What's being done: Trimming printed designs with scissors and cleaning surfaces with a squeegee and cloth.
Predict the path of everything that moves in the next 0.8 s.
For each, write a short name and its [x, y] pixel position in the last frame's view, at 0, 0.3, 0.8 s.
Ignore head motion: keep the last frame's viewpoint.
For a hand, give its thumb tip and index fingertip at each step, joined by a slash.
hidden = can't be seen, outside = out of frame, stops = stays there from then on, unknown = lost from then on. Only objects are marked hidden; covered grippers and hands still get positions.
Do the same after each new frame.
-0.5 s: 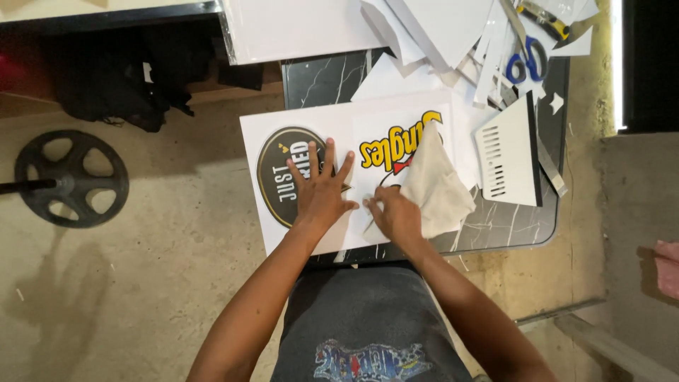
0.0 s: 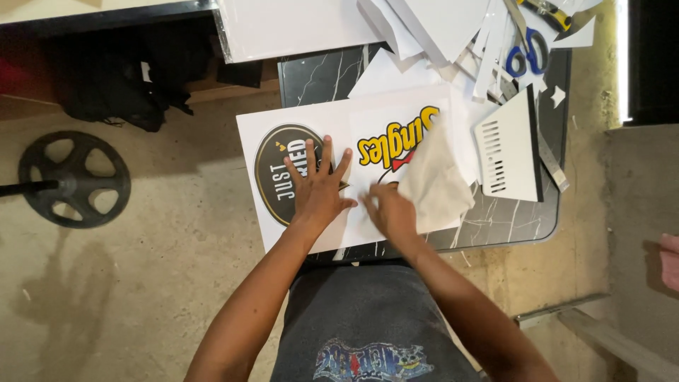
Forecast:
right hand: [362, 195]/[370, 194] [358, 172]/[369, 174] [370, 188]/[380, 191]

